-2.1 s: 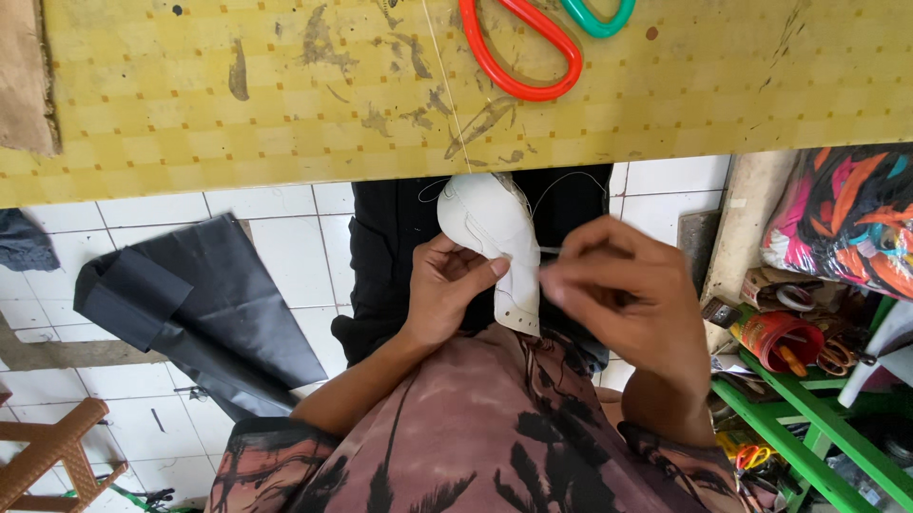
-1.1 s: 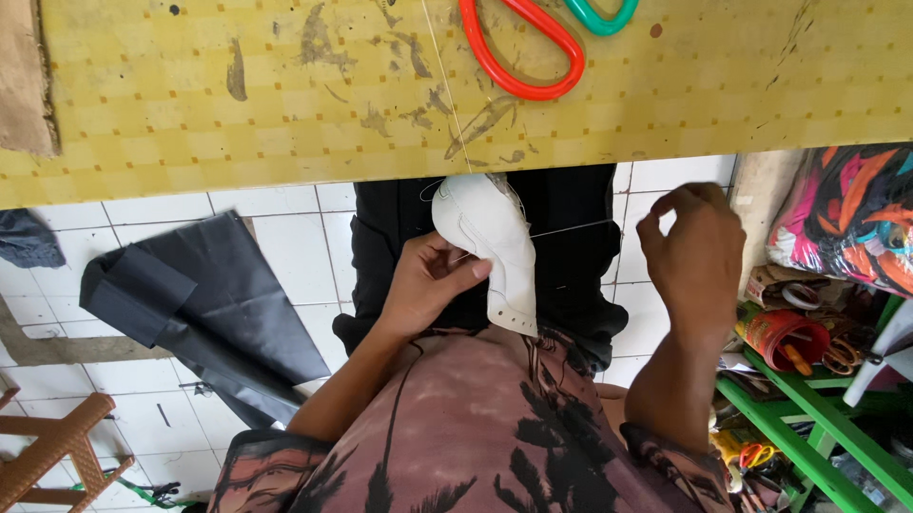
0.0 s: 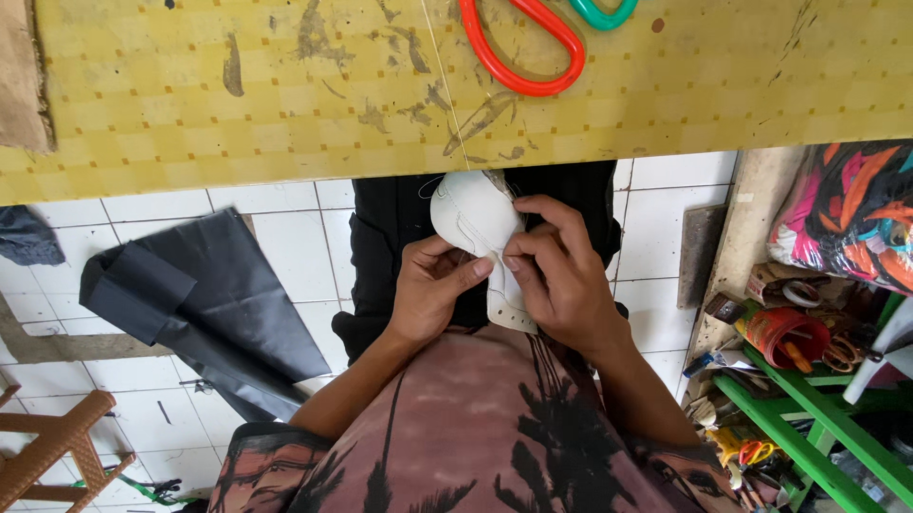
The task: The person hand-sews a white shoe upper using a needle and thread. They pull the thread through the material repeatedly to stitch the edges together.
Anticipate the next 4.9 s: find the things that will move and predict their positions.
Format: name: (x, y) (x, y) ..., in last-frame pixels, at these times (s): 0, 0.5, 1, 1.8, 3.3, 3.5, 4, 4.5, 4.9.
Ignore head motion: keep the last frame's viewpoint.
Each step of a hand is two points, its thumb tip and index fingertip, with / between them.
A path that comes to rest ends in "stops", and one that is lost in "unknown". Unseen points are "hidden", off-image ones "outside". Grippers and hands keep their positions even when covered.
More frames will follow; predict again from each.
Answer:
white shoe upper: (489, 235) (491, 234) (494, 234) (493, 232) (495, 231) (496, 231) (496, 230) (508, 234) (512, 233)
sewing needle with white thread: (501, 256) (505, 258) (537, 230) (507, 250) (509, 247) (509, 247) (505, 254) (492, 254) (495, 256)
left hand: (490, 264)/(485, 232) (491, 266)/(490, 237) (499, 266)/(491, 231) (510, 261)/(495, 224) (517, 262)/(502, 229) (520, 265)/(504, 233) (518, 260)/(507, 233) (494, 260)/(499, 256) (458, 232)/(467, 229)
right hand: (518, 249)/(510, 253) (519, 250)/(515, 255) (536, 226)/(547, 211) (525, 265)/(508, 253) (531, 259)/(515, 255) (529, 253)/(521, 260) (520, 252)/(515, 259) (537, 252)/(534, 253) (554, 246)/(557, 260)

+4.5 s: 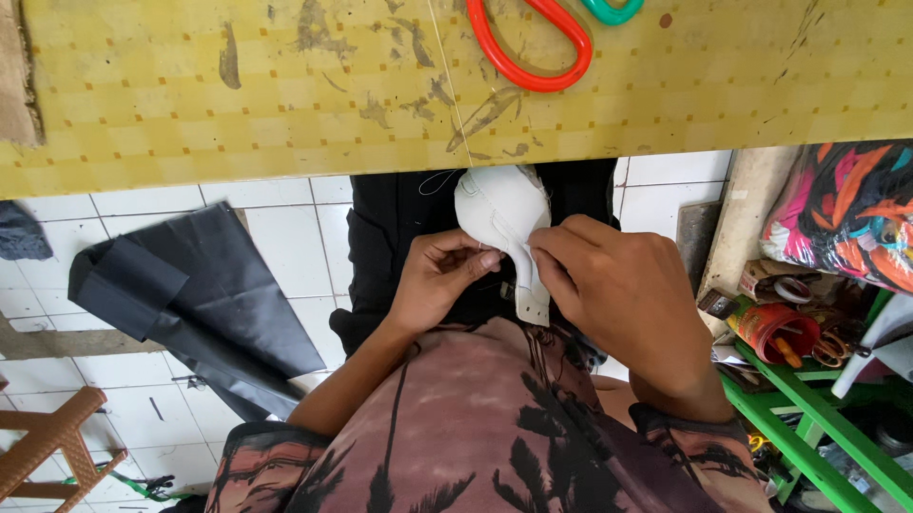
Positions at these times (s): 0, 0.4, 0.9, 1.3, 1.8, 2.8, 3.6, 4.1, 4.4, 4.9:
sewing needle with white thread: (494, 251) (497, 253) (500, 255) (495, 254) (533, 269) (526, 221) (627, 245) (511, 245) (509, 254) (512, 254)
left hand: (495, 256)/(500, 253) (459, 228)/(468, 225) (510, 249)/(510, 231) (501, 251)/(501, 233) (518, 263)/(508, 253) (506, 260)/(473, 262) (451, 248)/(465, 210) (498, 259)/(491, 220) (492, 261)/(488, 230) (499, 255)/(499, 226)
right hand: (541, 249)/(538, 250) (559, 243)/(561, 257) (536, 235)/(544, 253) (535, 247)/(531, 250) (552, 273)/(543, 290) (537, 237)/(520, 231) (602, 226)/(583, 198) (524, 232)/(518, 231) (526, 242)/(522, 248) (525, 244)/(521, 247)

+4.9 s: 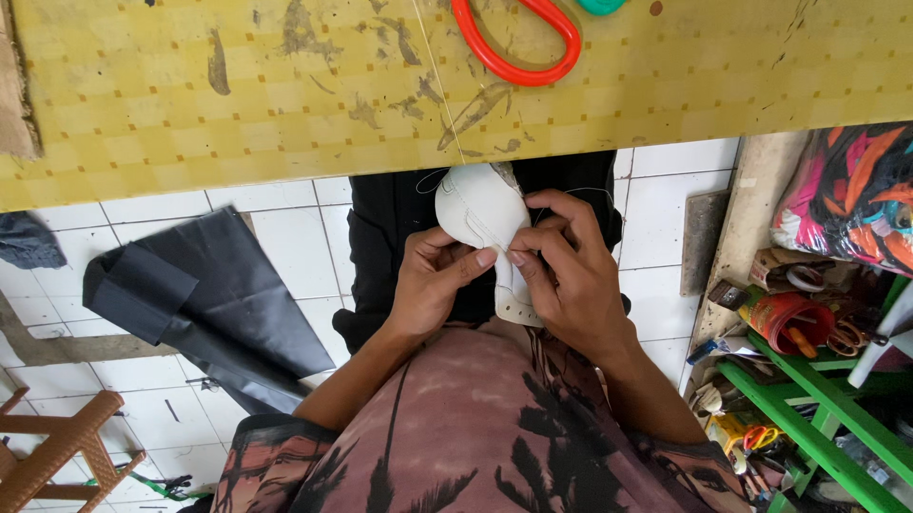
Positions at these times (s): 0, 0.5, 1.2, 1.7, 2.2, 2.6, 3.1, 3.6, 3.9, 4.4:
sewing needle with white thread: (506, 252) (508, 253) (530, 239) (504, 246) (502, 245) (504, 246) (503, 245) (501, 245) (501, 248) (494, 246)
left hand: (495, 253)/(494, 223) (498, 255)/(497, 228) (506, 260)/(494, 226) (505, 258)/(493, 226) (504, 259)/(492, 226) (506, 260)/(494, 227) (507, 259)/(493, 228) (510, 261)/(496, 226) (510, 258)/(500, 225) (493, 249)/(502, 240)
right hand: (519, 242)/(515, 244) (522, 239)/(516, 247) (556, 269)/(525, 240) (526, 258)/(504, 248) (523, 258)/(507, 250) (526, 255)/(506, 249) (529, 257)/(507, 251) (519, 254)/(506, 254) (518, 239)/(524, 269) (535, 240)/(525, 246)

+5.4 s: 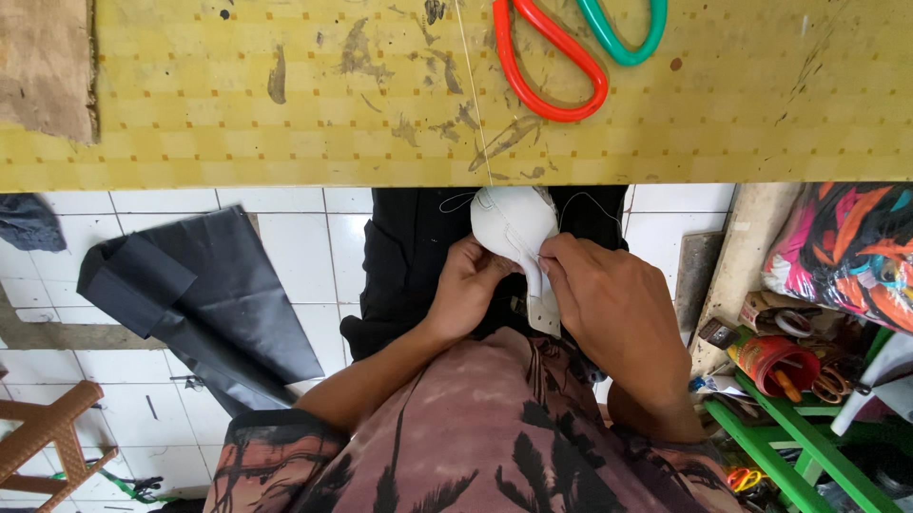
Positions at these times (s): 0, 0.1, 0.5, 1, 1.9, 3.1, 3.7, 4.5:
white shoe upper: (521, 244) (520, 246) (519, 246) (505, 253) (505, 253) (503, 252) (501, 250) (493, 253)
sewing needle with white thread: (514, 266) (512, 267) (510, 271) (542, 277) (546, 270) (561, 242) (543, 257) (533, 289)
left hand: (515, 249)/(526, 247) (516, 254)/(524, 248) (508, 257)/(510, 239) (514, 279)/(506, 245) (521, 278)/(515, 251) (515, 284)/(511, 253) (438, 261)/(454, 237) (492, 280)/(486, 247)
right hand: (551, 255)/(548, 264) (549, 257)/(547, 268) (542, 257)/(539, 270) (549, 279)/(537, 289) (554, 277)/(546, 281) (587, 238)/(591, 239) (548, 263)/(535, 238) (552, 290)/(550, 300)

